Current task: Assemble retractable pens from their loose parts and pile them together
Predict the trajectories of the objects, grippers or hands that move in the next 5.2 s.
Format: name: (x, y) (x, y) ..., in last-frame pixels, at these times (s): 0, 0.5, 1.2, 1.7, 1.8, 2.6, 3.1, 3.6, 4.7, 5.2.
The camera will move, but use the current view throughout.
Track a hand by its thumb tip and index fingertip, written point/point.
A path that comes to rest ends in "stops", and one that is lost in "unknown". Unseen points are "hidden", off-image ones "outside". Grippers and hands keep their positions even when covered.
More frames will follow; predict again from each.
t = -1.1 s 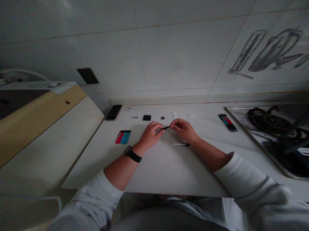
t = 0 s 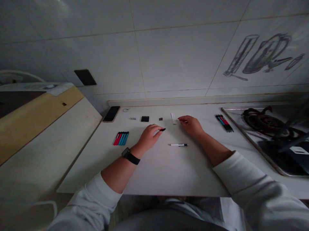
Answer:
white pen barrel with black end: (178, 145) (178, 145) (178, 145) (178, 145) (178, 145) (178, 145) (178, 145) (178, 145) (178, 143) (181, 127)
thin white ink refill: (176, 124) (176, 124) (177, 127) (176, 125) (176, 125) (170, 129) (170, 131) (171, 131) hidden hidden
right hand: (181, 121)/(178, 119) (180, 124)/(176, 123) (177, 131)/(175, 132) (179, 129)/(176, 130) (179, 130)/(177, 131) (173, 129)/(171, 130) (171, 131)/(168, 130) (171, 130)/(167, 128) (174, 145)/(175, 143) (174, 126)/(174, 126)

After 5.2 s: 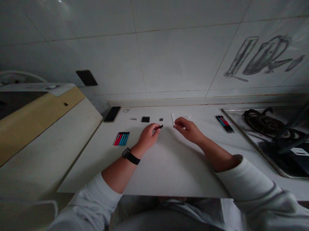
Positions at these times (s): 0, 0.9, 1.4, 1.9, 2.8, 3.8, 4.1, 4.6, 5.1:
white pen barrel with black end: (181, 128) (177, 129) (174, 131) stops
black pen grip section: (159, 127) (162, 129) stops
right hand: (174, 126)/(175, 126) (173, 129)/(172, 129) (171, 131)/(170, 131) stops

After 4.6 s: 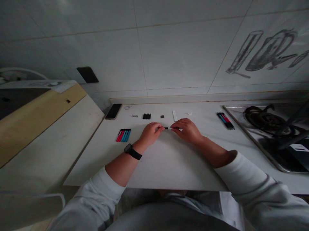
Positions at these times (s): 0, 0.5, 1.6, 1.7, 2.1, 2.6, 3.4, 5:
white pen barrel with black end: (176, 128) (175, 128) (175, 123) (175, 121) (183, 118) (181, 119) (183, 118) (213, 120)
black pen grip section: (166, 128) (165, 128) (163, 127) (166, 130) (182, 127) (180, 129) (182, 128) (218, 127)
right hand: (172, 129)/(171, 128) (172, 128)/(171, 128) (174, 123)/(173, 123) (175, 121)/(174, 121) (183, 114)/(184, 110) (182, 115)/(184, 111) (183, 114)/(185, 110) (210, 119)/(213, 118)

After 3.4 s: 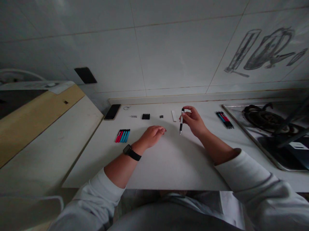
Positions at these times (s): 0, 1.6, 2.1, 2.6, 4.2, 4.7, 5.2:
white pen barrel with black end: (182, 118) (215, 119) (215, 119) (218, 119) stops
black pen grip section: (181, 128) (220, 126) (219, 126) (223, 126) stops
right hand: (182, 113)/(184, 110) (209, 119)/(212, 117) (214, 119)/(218, 120) (216, 120)/(218, 121) (221, 121)/(225, 119) (221, 121)/(225, 119) (223, 112)/(225, 112)

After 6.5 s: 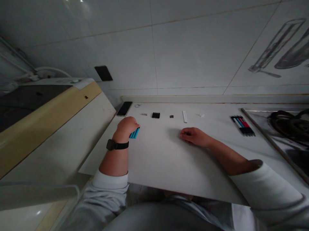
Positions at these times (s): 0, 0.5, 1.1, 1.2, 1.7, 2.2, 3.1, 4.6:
blue pen barrel with black end: (137, 133) (147, 133) (161, 132) (165, 133) (173, 132) (172, 128) (169, 120) (175, 127)
small white pen clicker piece: hidden hidden hidden hidden (200, 115) (200, 115) (202, 114) (186, 122)
right hand: (179, 137)/(183, 140) (179, 137)/(183, 140) (179, 137)/(181, 138) (178, 137)/(178, 135) (176, 138)/(176, 137) (176, 135)/(177, 139) (202, 115)/(200, 112) (185, 123)/(185, 124)

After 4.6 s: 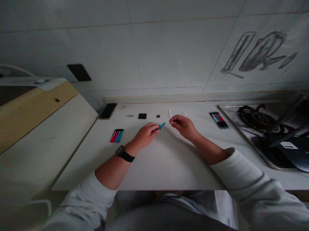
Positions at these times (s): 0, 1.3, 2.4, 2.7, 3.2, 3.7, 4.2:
blue pen barrel with black end: (161, 126) (168, 124) (176, 133) (176, 133) (173, 133) stops
left hand: (159, 130)/(161, 131) (161, 132)/(162, 133) (153, 126)/(155, 127) (135, 119)/(135, 112) (135, 121)/(134, 115) (132, 122)/(134, 121) (137, 117)/(137, 117)
right hand: (170, 122)/(170, 122) (171, 123)/(171, 121) (176, 134)/(174, 133) (174, 133)/(173, 132) (162, 124)/(162, 124) (151, 119)/(146, 116) (150, 115)/(149, 116)

